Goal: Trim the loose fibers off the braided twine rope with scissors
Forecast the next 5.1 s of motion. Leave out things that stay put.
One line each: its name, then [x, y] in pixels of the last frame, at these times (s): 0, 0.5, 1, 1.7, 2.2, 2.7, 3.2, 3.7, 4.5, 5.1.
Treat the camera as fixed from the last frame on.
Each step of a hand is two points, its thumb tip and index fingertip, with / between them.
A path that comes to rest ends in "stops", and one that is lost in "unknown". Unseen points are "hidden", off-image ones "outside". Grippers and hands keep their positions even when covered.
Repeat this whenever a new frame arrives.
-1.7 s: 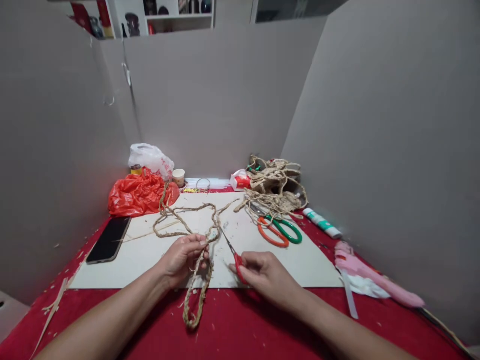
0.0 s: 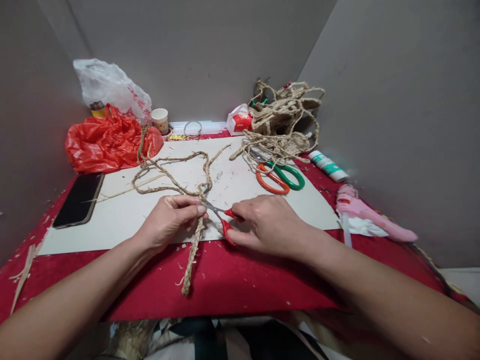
small red-handled scissors: [223, 218] [228, 223] [229, 209] [221, 214] [222, 210] [232, 183] [256, 167] [268, 155] [228, 205] [220, 209]
braided twine rope: [202, 205] [198, 209] [198, 201] [196, 201] [198, 203] [209, 206] [218, 211] [234, 231] [194, 195] [201, 197]
left hand: [208, 210]/[205, 210] [203, 216]/[204, 213] [201, 206]/[200, 202] [202, 207]/[199, 206] [202, 207]/[199, 204] [211, 213]/[212, 206] [217, 221]/[215, 215] [238, 236]/[223, 245] [192, 195]/[199, 190] [201, 204]/[200, 200]
right hand: [229, 229]/[241, 226] [232, 229]/[250, 231] [233, 219]/[250, 227] [228, 223]/[241, 226] [230, 220]/[243, 228] [230, 182]/[219, 201] [250, 163]/[241, 176] [274, 138]/[256, 170] [226, 218]/[238, 220] [226, 220]/[233, 211]

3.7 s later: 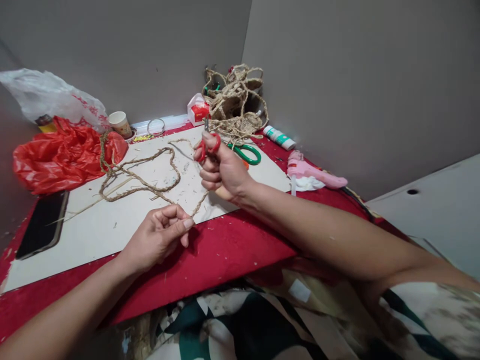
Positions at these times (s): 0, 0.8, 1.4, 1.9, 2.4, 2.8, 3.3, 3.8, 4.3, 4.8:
small red-handled scissors: [207, 140] [191, 193] [189, 199] [188, 203] [191, 201] [191, 200] [186, 163] [180, 91] outside [188, 46]
braided twine rope: [193, 215] [156, 192] [163, 192] [164, 196] [166, 194] [165, 193] [162, 194] [173, 209] [131, 160] [153, 191]
left hand: [197, 219]/[189, 230] [153, 192]/[161, 186] [165, 199]/[162, 195] [165, 200]/[162, 197] [167, 198]/[163, 196] [168, 198]/[163, 197] [162, 197]/[162, 196] [159, 203]/[169, 201] [144, 183]/[141, 202] [141, 215]/[143, 213]
right hand: [206, 123]/[203, 155] [191, 206]/[203, 205] [194, 208]/[202, 199] [193, 212]/[201, 208] [195, 209]/[209, 211] [196, 208]/[210, 211] [180, 158]/[184, 177] [170, 72]/[178, 108] outside [176, 22]/[187, 57]

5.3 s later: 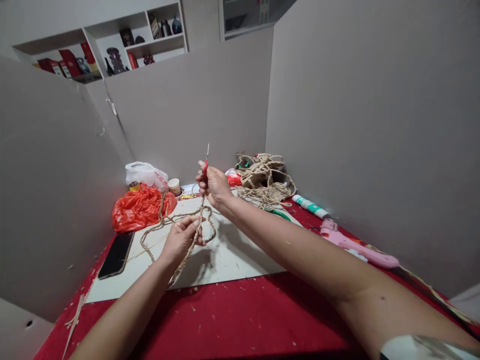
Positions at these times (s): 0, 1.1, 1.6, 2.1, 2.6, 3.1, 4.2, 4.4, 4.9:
small red-handled scissors: [206, 166] [222, 240] [223, 251] [225, 254] [224, 252] [225, 247] [229, 227] [229, 227] [233, 227]
braided twine rope: [199, 220] [200, 238] [204, 242] [203, 243] [202, 241] [203, 241] [219, 250] [217, 249] [211, 239]
left hand: [204, 221]/[204, 223] [205, 243]/[205, 237] [211, 246]/[210, 245] [209, 249]/[206, 247] [207, 245]/[204, 241] [208, 247]/[205, 242] [223, 258]/[226, 261] [222, 257]/[221, 259] [213, 245]/[215, 246]
right hand: [199, 157]/[204, 172] [225, 250]/[235, 259] [226, 262]/[231, 252] [229, 262]/[239, 263] [227, 261]/[232, 253] [227, 254]/[240, 264] [219, 234]/[219, 239] [220, 234]/[219, 237] [222, 236]/[236, 246]

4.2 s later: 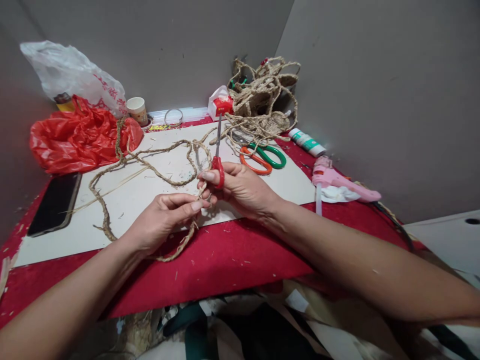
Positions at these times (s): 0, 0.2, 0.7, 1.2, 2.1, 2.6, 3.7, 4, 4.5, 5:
small red-handled scissors: [217, 162] [216, 162] [221, 163] [208, 194] [209, 197] [215, 169] [222, 149] [227, 153] [207, 194] [204, 192]
braided twine rope: [199, 196] [196, 195] [187, 182] [182, 181] [184, 186] [189, 186] [192, 184] [189, 178] [179, 176] [180, 178]
left hand: [205, 206]/[208, 208] [204, 205]/[201, 206] [190, 190]/[193, 190] [188, 190]/[184, 189] [190, 193]/[186, 191] [194, 194]/[192, 193] [198, 195]/[196, 184] [186, 187]/[195, 185] [176, 184]/[188, 182] [180, 186]/[186, 186]
right hand: [202, 175]/[200, 181] [202, 174]/[198, 178] [205, 176]/[221, 188] [212, 205]/[229, 205] [214, 208]/[235, 214] [203, 177]/[209, 192] [214, 152]/[207, 166] [215, 162]/[218, 180] [209, 205]/[222, 199] [206, 203]/[219, 196]

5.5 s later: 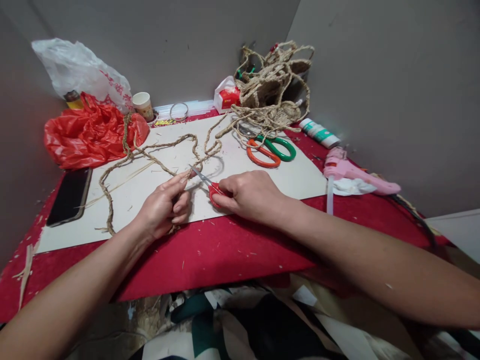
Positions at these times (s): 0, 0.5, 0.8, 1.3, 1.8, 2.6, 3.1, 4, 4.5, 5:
small red-handled scissors: [211, 186] [215, 178] [211, 189] [211, 197] [212, 194] [246, 128] [234, 135] [212, 189] [211, 193] [214, 189]
braided twine rope: [191, 170] [189, 172] [188, 173] [189, 180] [188, 179] [210, 192] [205, 179] [186, 173] [187, 178] [187, 174]
left hand: [191, 181]/[199, 174] [192, 183]/[196, 177] [191, 184]/[188, 178] [194, 188]/[191, 184] [192, 185]/[189, 185] [212, 200]/[205, 204] [205, 188]/[210, 184] [189, 180]/[188, 181] [194, 185]/[190, 189] [192, 183]/[189, 181]
right hand: [214, 196]/[227, 200] [215, 190]/[232, 198] [215, 200]/[236, 204] [215, 206]/[230, 205] [217, 203]/[234, 211] [239, 130]/[228, 146] [228, 141]/[217, 153] [217, 200]/[227, 192] [215, 204]/[232, 204] [220, 199]/[239, 204]

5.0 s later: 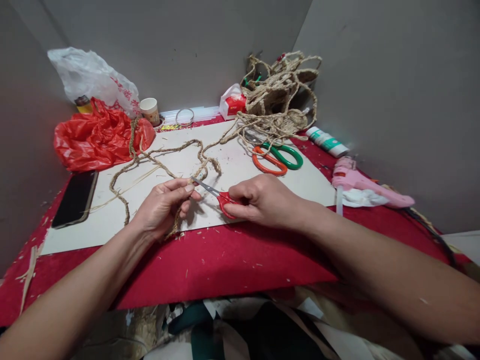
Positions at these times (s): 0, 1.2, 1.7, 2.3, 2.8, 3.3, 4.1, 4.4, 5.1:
small red-handled scissors: [220, 196] [221, 191] [236, 169] [262, 139] [258, 139] [215, 193] [217, 192] [217, 189] [214, 195]
braided twine rope: [193, 180] [192, 183] [192, 182] [210, 192] [196, 180] [192, 175] [196, 174] [193, 175] [192, 179]
left hand: [198, 190]/[195, 187] [188, 192]/[191, 186] [198, 186]/[192, 188] [213, 200]/[212, 200] [196, 185]/[198, 184] [192, 181]/[193, 182] [199, 186]/[197, 180] [196, 185]/[195, 178] [194, 189]/[193, 183]
right hand: [226, 206]/[245, 212] [226, 184]/[242, 215] [234, 168]/[235, 195] [250, 130]/[238, 152] [243, 150]/[243, 168] [217, 206]/[231, 196] [220, 201]/[233, 203] [221, 198]/[233, 204] [218, 204]/[228, 199]

